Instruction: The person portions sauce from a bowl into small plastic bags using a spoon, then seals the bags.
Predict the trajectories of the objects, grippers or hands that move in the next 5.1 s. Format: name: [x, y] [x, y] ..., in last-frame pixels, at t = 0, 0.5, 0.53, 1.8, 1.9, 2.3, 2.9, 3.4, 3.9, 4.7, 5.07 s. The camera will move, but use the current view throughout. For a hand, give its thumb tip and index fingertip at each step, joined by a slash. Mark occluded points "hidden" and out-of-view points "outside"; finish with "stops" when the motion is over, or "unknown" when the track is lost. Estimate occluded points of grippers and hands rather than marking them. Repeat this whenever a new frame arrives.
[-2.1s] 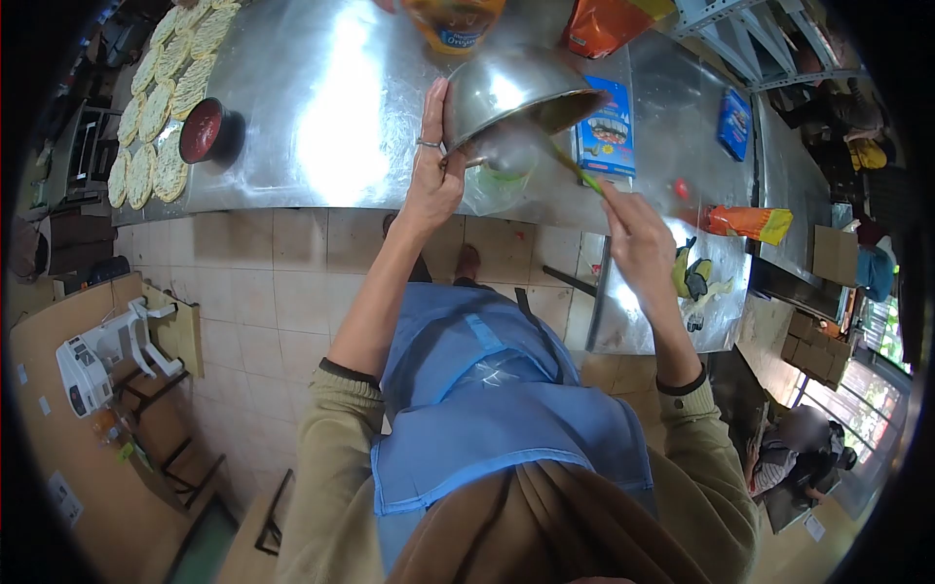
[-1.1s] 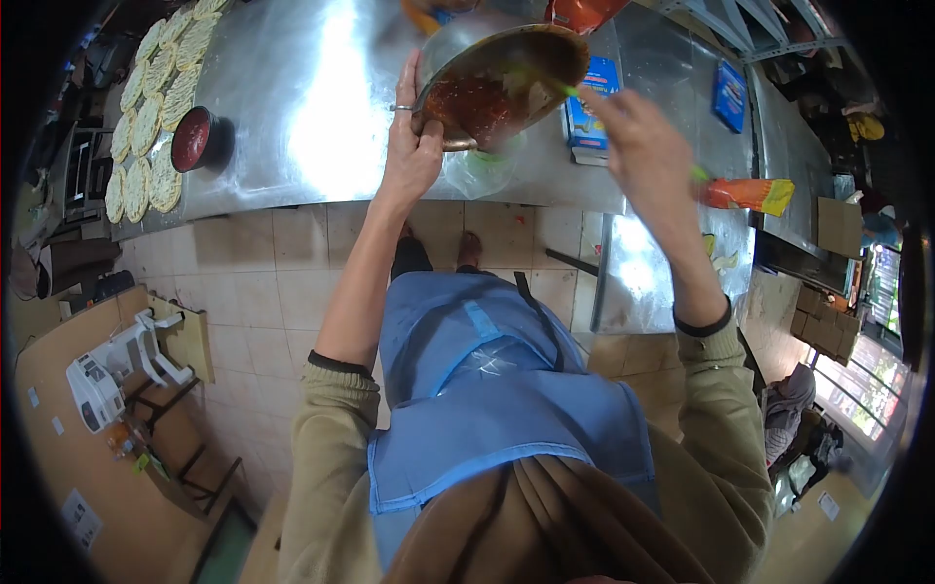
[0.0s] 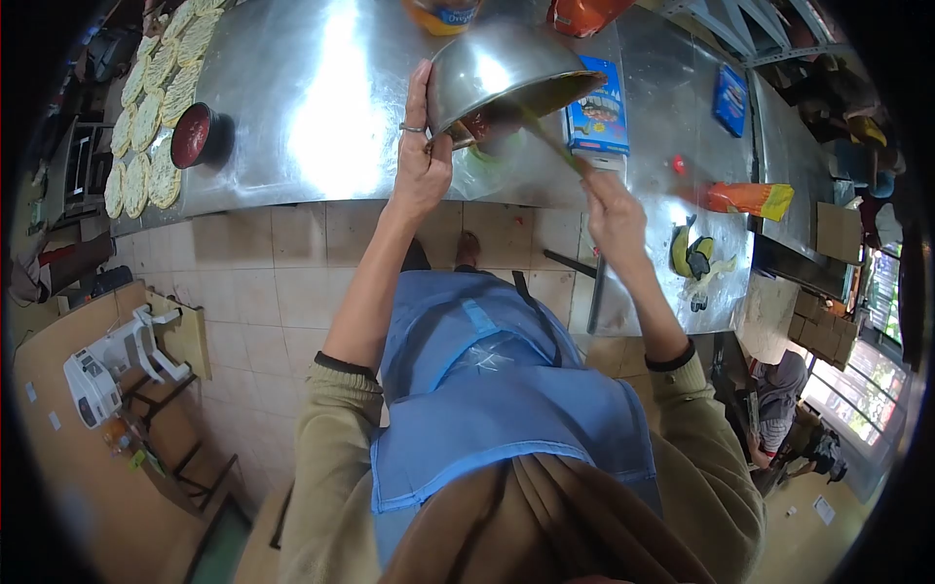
stainless steel mixing bowl: [507, 82] [514, 81] [512, 81] [518, 88] [522, 89] [524, 83] [528, 81] [535, 84] [528, 83] stops
green spatula: [558, 147] [563, 128] [559, 135] [595, 123] [610, 119] [600, 112] [568, 155] [583, 139] [565, 145] [564, 175] [578, 148]
left hand: [437, 138]/[427, 66] [446, 129]/[438, 65] [445, 128]/[436, 64] [452, 136]/[439, 59] [457, 134]/[442, 58] [458, 131]/[445, 55] [460, 133]/[453, 64] [474, 128]/[459, 67] [475, 133]/[449, 69] [464, 126]/[452, 65] [470, 125]/[453, 65]
right hand: [596, 191]/[584, 161] [606, 175]/[583, 135] [604, 181]/[580, 142] [607, 145]/[597, 127] [608, 145]/[599, 127] [619, 136]/[610, 118] [596, 197]/[579, 158] [611, 189]/[595, 145] [597, 192]/[579, 149] [594, 217]/[576, 174] [603, 195]/[588, 151]

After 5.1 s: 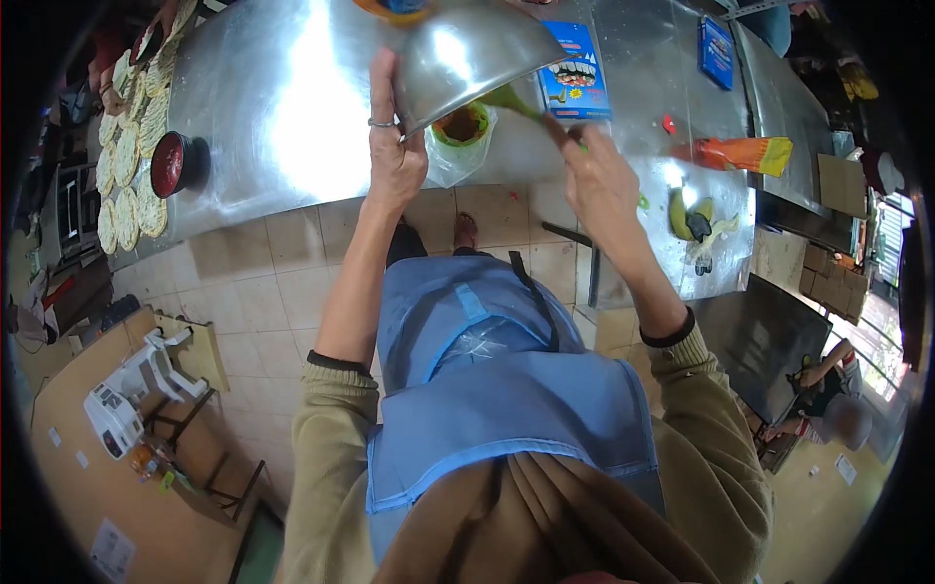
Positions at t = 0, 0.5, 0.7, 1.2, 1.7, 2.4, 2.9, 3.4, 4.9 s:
stainless steel mixing bowl: [469, 55] [460, 54] [443, 53] [441, 62] [446, 64] [439, 60] [437, 53] [433, 53] [446, 44]
green spatula: [544, 120] [522, 157] [539, 142] [517, 159] [530, 157] [556, 141] [487, 109] [533, 5] [471, 113]
left hand: [423, 113]/[389, 55] [406, 115]/[367, 57] [397, 126]/[353, 59] [401, 134]/[350, 66] [400, 132]/[363, 68] [397, 130]/[353, 63] [405, 126]/[357, 79] [403, 118]/[383, 97] [420, 128]/[354, 63]
right hand: [578, 167]/[554, 121] [570, 194]/[551, 161] [587, 184]/[572, 158] [561, 190]/[542, 162] [576, 204]/[550, 160] [596, 185]/[584, 160] [541, 159]/[523, 123] [605, 70]/[571, 19] [513, 137]/[492, 125]

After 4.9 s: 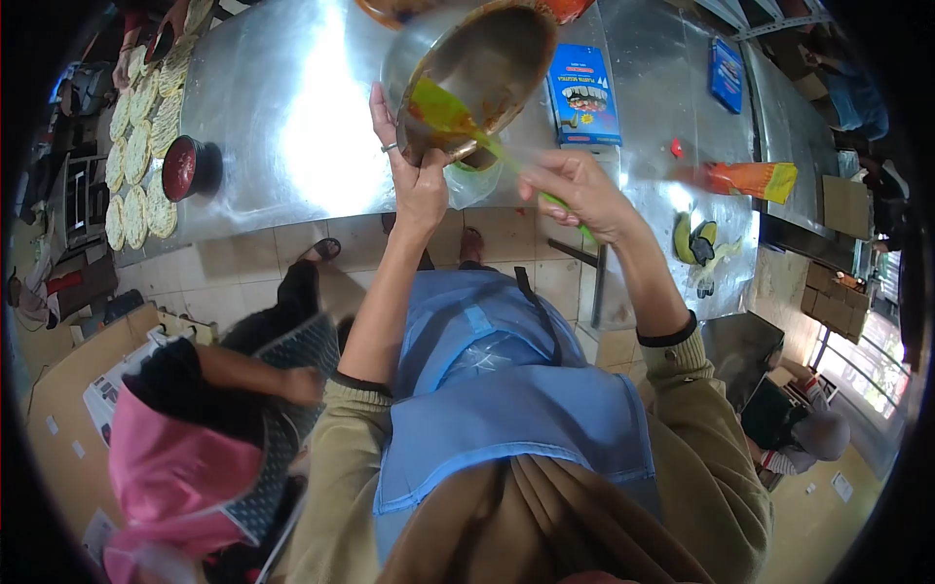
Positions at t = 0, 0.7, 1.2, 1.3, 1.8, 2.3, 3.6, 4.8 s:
stainless steel mixing bowl: [470, 79] [469, 80] [381, 88] [366, 100] [358, 122] [345, 122] [299, 84] [299, 84]
green spatula: [489, 145] [495, 161] [527, 151] [517, 165] [540, 190] [424, 111] [337, 83] [337, 83]
clear plastic piping bag: [472, 181] [472, 181] [472, 181] [472, 181] [472, 181] [472, 181] [466, 153] [438, 128]
left hand: [440, 159]/[376, 89] [440, 158]/[378, 93] [387, 168]/[361, 145] [380, 172]/[353, 148] [372, 177]/[370, 157] [347, 171]/[353, 154] [434, 153]/[424, 128] [463, 174]/[439, 119]
right hand: [530, 174]/[510, 158] [532, 192]/[518, 169] [562, 198]/[552, 163] [563, 209]/[547, 174] [586, 230]/[566, 198] [470, 122]/[440, 105] [505, 165]/[502, 157] [510, 132]/[507, 121]

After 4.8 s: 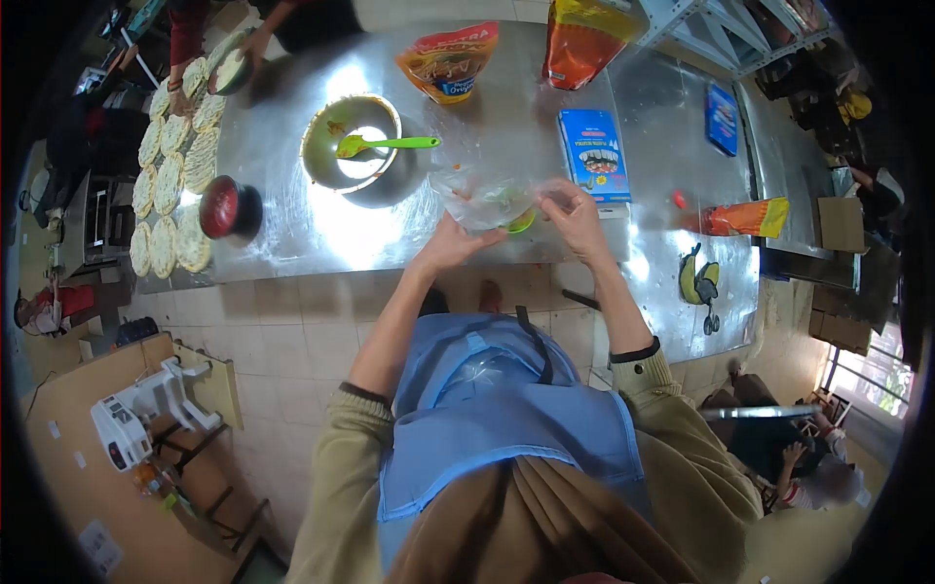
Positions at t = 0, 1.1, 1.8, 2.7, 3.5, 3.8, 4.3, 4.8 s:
clear plastic piping bag: [482, 197] [499, 129] [559, 137] [211, 456] [167, 561] [161, 545] [205, 561] [225, 559]
left hand: [500, 236]/[477, 185] [512, 133]/[524, 138] [577, 153]/[600, 95] [193, 398]/[178, 332] [191, 546]/[176, 527] [171, 525]/[170, 519] [195, 549]/[197, 543] [225, 563]/[224, 557]
right hand: [539, 200]/[537, 189] [503, 225]/[521, 177] [591, 122]/[560, 95] [305, 348]/[324, 341] [171, 551]/[181, 545] [167, 542]/[169, 538] [178, 508]/[181, 507] [181, 480]/[183, 481]

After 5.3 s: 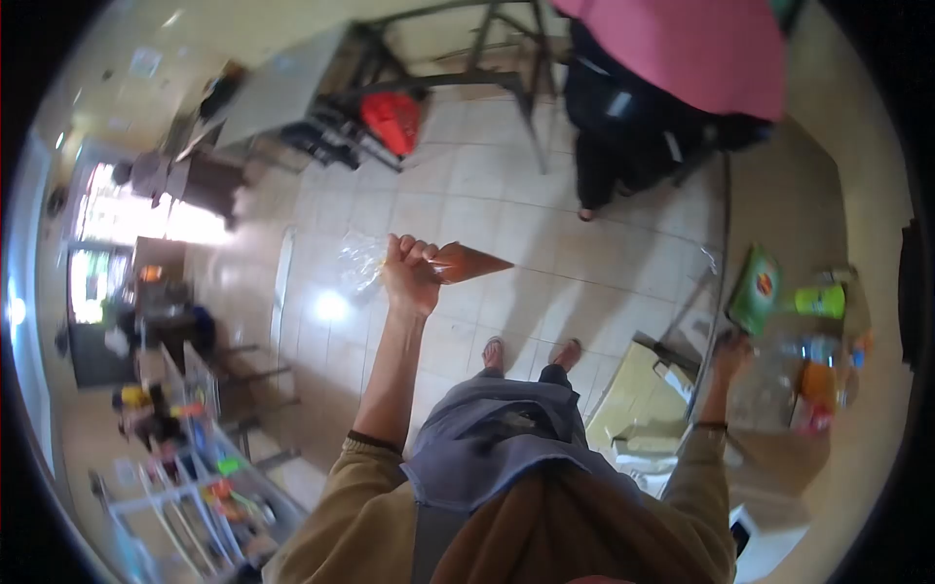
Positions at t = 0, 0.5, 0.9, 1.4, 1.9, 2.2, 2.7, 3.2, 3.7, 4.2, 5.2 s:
clear plastic piping bag: [431, 263] [345, 322] [267, 435] [250, 496] [250, 514] [245, 519] [232, 515] [224, 504] [219, 503] [213, 499] [214, 497]
large black-handled scissors: [725, 340] hidden hidden hidden [222, 386] [216, 433] [226, 448] [227, 449] [227, 449] [227, 449] [210, 436]
left hand: [389, 234]/[404, 251] [306, 313]/[316, 323] [249, 429]/[261, 429] [241, 493]/[245, 485] [251, 525]/[249, 516] [248, 533]/[245, 525] [235, 531]/[231, 524] [226, 519]/[222, 513] [221, 518]/[216, 511] [216, 515]/[212, 509] [216, 508]/[217, 508]
right hand: [732, 337]/[737, 337] [600, 330]/[611, 313] [414, 326]/[411, 307] [342, 318]/[339, 305] [221, 386]/[215, 386] [214, 430]/[209, 432] [215, 451]/[214, 451] [204, 493]/[205, 494] [206, 494]/[209, 496] [199, 471]/[200, 473] [205, 436]/[209, 435]

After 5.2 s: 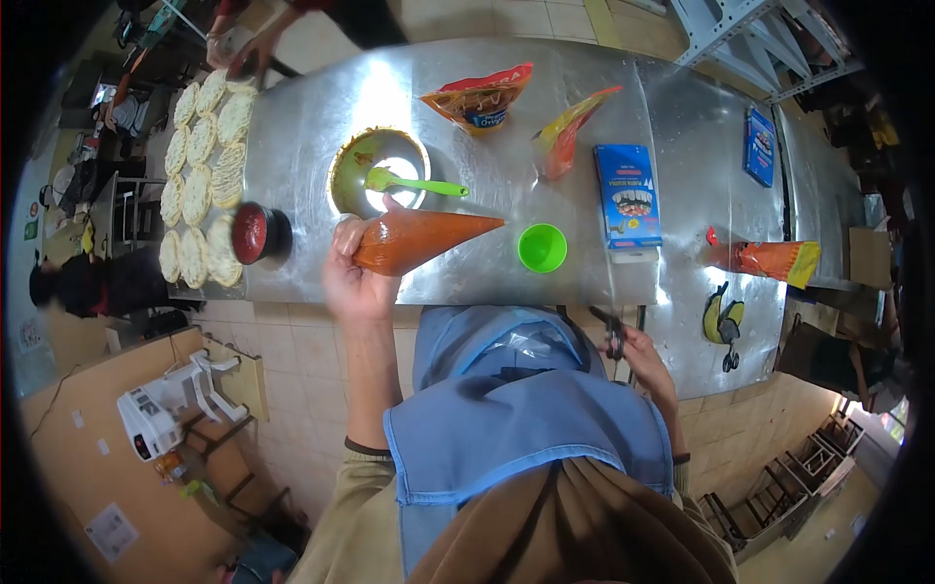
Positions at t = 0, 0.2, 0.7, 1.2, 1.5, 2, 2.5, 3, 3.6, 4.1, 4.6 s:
clear plastic piping bag: [413, 239] [413, 240] [412, 242] [431, 234] [440, 231] [444, 228] [449, 225] [439, 202] [462, 155] stops
large black-handled scissors: [614, 321] [622, 320] [561, 302] [540, 288] [545, 279] [547, 271] [552, 272] [590, 267] [586, 276] [582, 268] [582, 269]
left hand: [351, 231]/[337, 249] [350, 233]/[336, 252] [347, 234]/[333, 255] [366, 218]/[349, 242] [374, 210]/[357, 234] [377, 207]/[363, 230] [387, 209]/[368, 229] [380, 193]/[366, 213] [412, 155]/[400, 178] [413, 155]/[400, 176] [407, 145]/[396, 170]
right hand: [612, 341]/[608, 334] [613, 355]/[612, 339] [544, 368]/[555, 304] [524, 352]/[539, 288] [527, 342]/[542, 286] [531, 335]/[543, 282] [537, 329]/[551, 288] [583, 294]/[601, 292] [585, 303]/[602, 293] [585, 293]/[602, 279] [584, 293]/[601, 281]

